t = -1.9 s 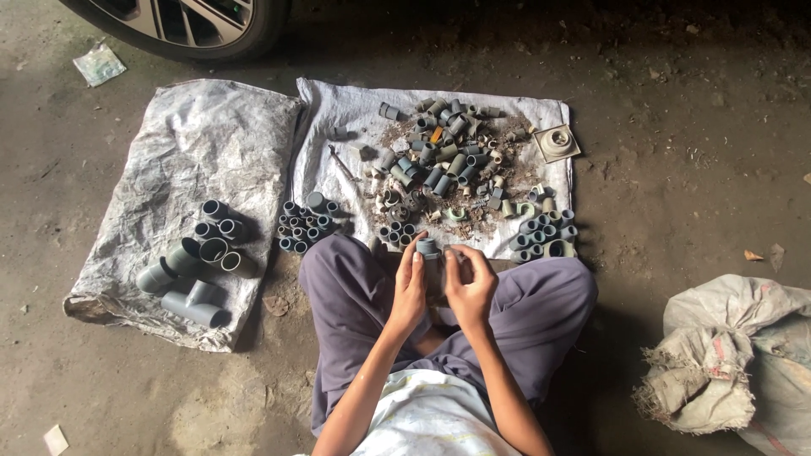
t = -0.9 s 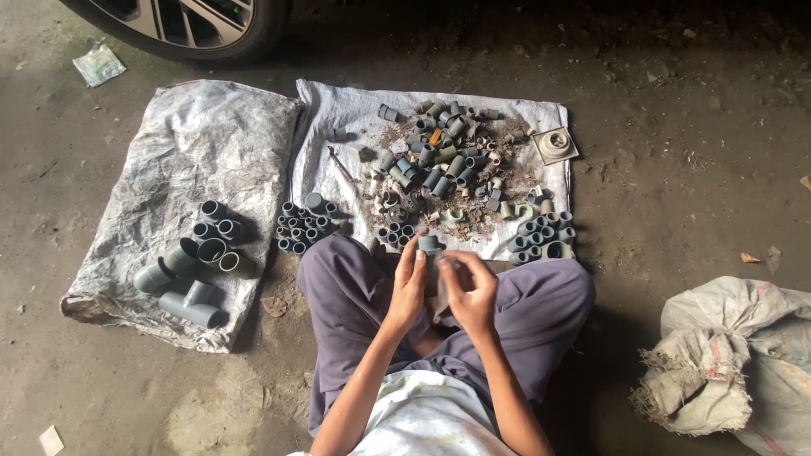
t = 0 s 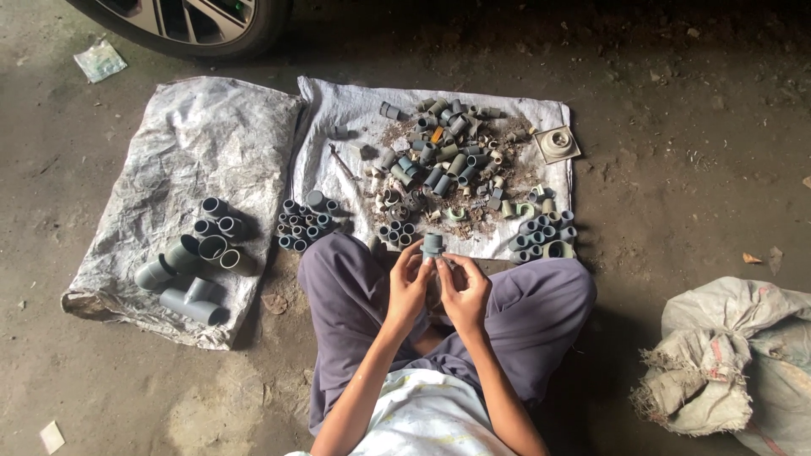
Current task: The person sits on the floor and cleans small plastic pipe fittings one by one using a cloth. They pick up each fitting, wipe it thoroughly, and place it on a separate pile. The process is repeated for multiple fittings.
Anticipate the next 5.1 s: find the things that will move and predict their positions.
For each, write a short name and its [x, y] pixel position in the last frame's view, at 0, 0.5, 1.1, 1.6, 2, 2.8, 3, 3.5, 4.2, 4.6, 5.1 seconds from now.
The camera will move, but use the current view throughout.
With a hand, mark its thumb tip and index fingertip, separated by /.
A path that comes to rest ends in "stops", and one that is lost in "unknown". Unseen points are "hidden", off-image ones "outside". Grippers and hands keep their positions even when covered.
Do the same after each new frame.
gray threaded PVC pipe fitting: [432, 246] [435, 249] [437, 254] [435, 251] [432, 257] [424, 254] [428, 259] [433, 257] [428, 258] [427, 260] [433, 267]
left hand: [430, 260]/[425, 237] [428, 257]/[430, 239] [436, 266]/[432, 243] [434, 260]/[434, 241] [437, 267]/[430, 250] [420, 261]/[418, 249] [430, 265]/[432, 252] [425, 262]/[434, 252] [428, 266]/[427, 248] [426, 268]/[433, 255] [427, 271]/[441, 262]

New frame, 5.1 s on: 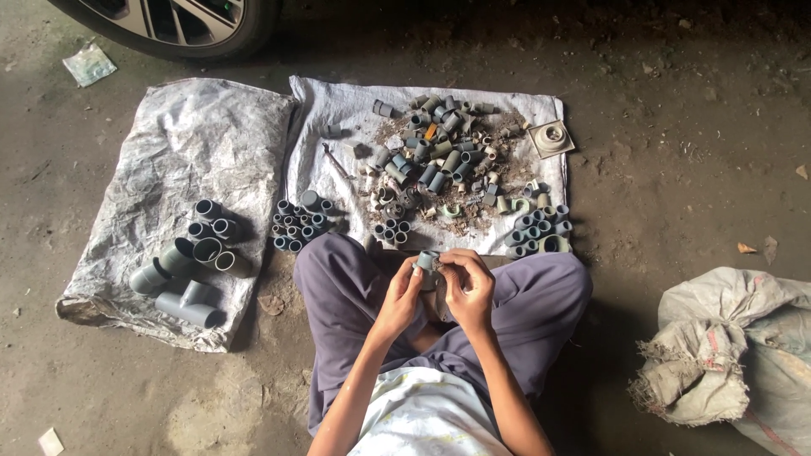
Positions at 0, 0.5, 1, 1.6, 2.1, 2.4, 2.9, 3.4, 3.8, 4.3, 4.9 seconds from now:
gray threaded PVC pipe fitting: [427, 263] [423, 262] [424, 271] [429, 265] [427, 270] [424, 266] [416, 266] [411, 257] [419, 253] stops
small brownish-gray cleaning cloth: [440, 294] [435, 292] [440, 297] [441, 293] [443, 295] [440, 295] [439, 293] [438, 287] [435, 293] [426, 290] [423, 284]
left hand: [421, 268]/[435, 258] [424, 268]/[426, 257] [416, 266]/[434, 285] [427, 268]/[429, 253] [417, 267]/[432, 261] [417, 265]/[429, 260] [403, 261]/[430, 270] [399, 255]/[424, 262] [413, 262]/[418, 251] stops
right hand: [440, 260]/[442, 262] [433, 264]/[435, 269] [432, 270]/[433, 275] [437, 260]/[436, 263] [437, 262]/[435, 265] [436, 264]/[437, 264] [442, 259]/[441, 261] [440, 258]/[445, 255] [432, 272]/[438, 271] [431, 274]/[429, 268] [429, 273]/[426, 269]

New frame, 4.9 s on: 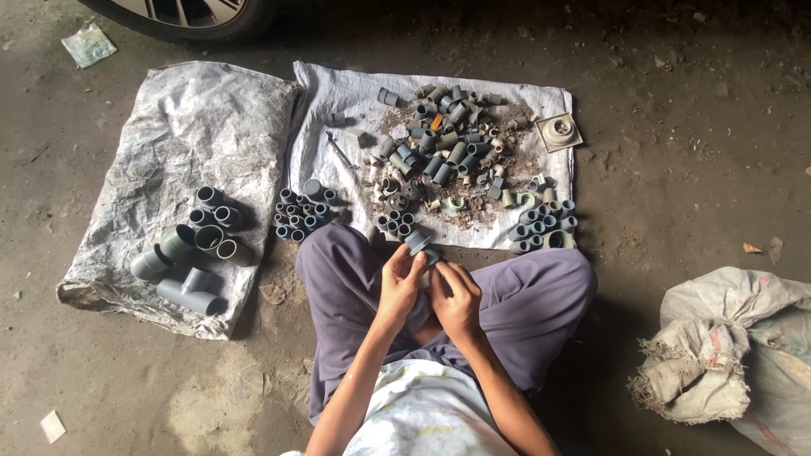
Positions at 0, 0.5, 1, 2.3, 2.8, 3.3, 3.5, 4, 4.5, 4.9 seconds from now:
gray threaded PVC pipe fitting: [419, 244] [422, 246] [418, 253] [425, 257] [422, 254] [426, 256] [430, 257] [439, 259] [426, 251] [439, 255]
small brownish-gray cleaning cloth: [428, 279] [426, 285] [428, 300] [437, 322] [427, 318] [435, 305] [430, 307] [436, 316] [428, 297] [446, 322]
left hand: [419, 256]/[419, 244] [422, 251]/[421, 234] [431, 270]/[429, 246] [440, 272]/[443, 245] [440, 271]/[437, 251] [438, 272]/[436, 257] [435, 275]/[434, 255] [441, 272]/[439, 250] [433, 258]/[427, 240] [442, 271]/[448, 249]
right hand: [435, 267]/[432, 263] [423, 276]/[418, 273] [431, 281]/[424, 277] [431, 286]/[423, 298] [430, 291]/[419, 290] [439, 282]/[433, 285] [438, 284]/[429, 282] [445, 286]/[439, 279] [433, 277]/[424, 273] [444, 275]/[433, 290]

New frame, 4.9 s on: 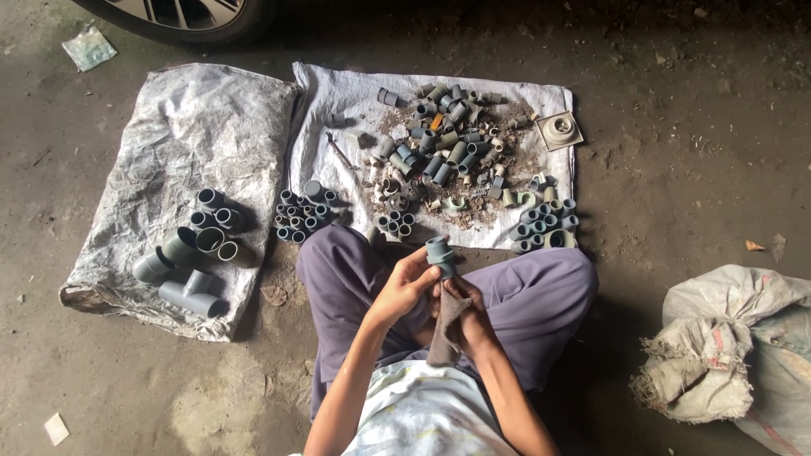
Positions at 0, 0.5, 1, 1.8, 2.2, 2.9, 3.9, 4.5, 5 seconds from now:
gray threaded PVC pipe fitting: [440, 255] [436, 256] [434, 265] [438, 261] [431, 263] [415, 268] [425, 260] stops
small brownish-gray cleaning cloth: [447, 322] [432, 312] [438, 327] [442, 324] [431, 330] [456, 310] [449, 305] [440, 292] [441, 297]
left hand: [443, 270]/[449, 248] [443, 270]/[439, 243] [436, 282]/[439, 251] [443, 279]/[441, 261] [443, 275]/[445, 263] [407, 268]/[421, 253] [430, 273]/[419, 237] [430, 263]/[416, 229] [435, 271]/[421, 232]
right hand: [445, 275]/[435, 290] [437, 290]/[428, 285] [441, 293]/[439, 312] [440, 286]/[436, 304] [438, 298]/[427, 297] [462, 280]/[455, 271] [441, 280]/[444, 275] [438, 279]/[441, 267] [445, 276]/[454, 272]

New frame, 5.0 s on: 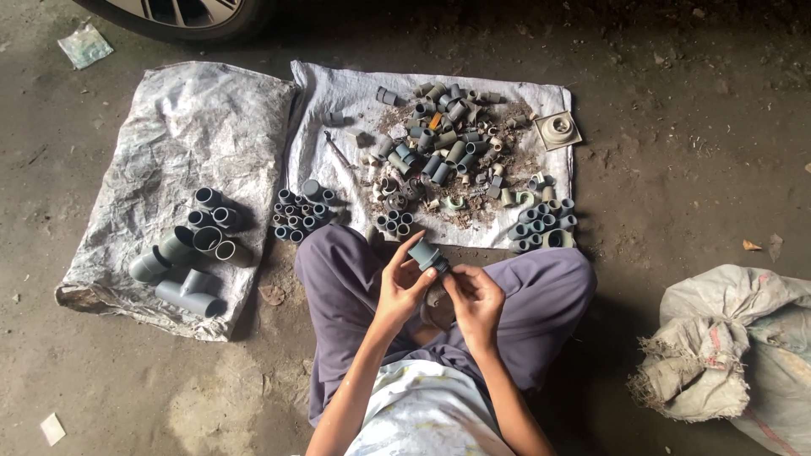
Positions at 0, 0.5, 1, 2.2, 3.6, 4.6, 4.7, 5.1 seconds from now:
small brownish-gray cleaning cloth: [440, 298] [432, 292] [437, 297] [441, 294] [438, 301] [441, 298] [435, 295] [426, 315]
left hand: [435, 272]/[420, 233] [431, 268]/[415, 236] [433, 274]/[420, 238] [437, 268]/[427, 236] [430, 275]/[423, 236] [440, 277]/[435, 260] stops
right hand: [445, 277]/[453, 272] [438, 281]/[438, 273] [442, 287]/[442, 282] [445, 279]/[446, 274] [437, 290]/[440, 283] [447, 285]/[440, 276] [440, 285]/[434, 275] [431, 292]/[427, 279]

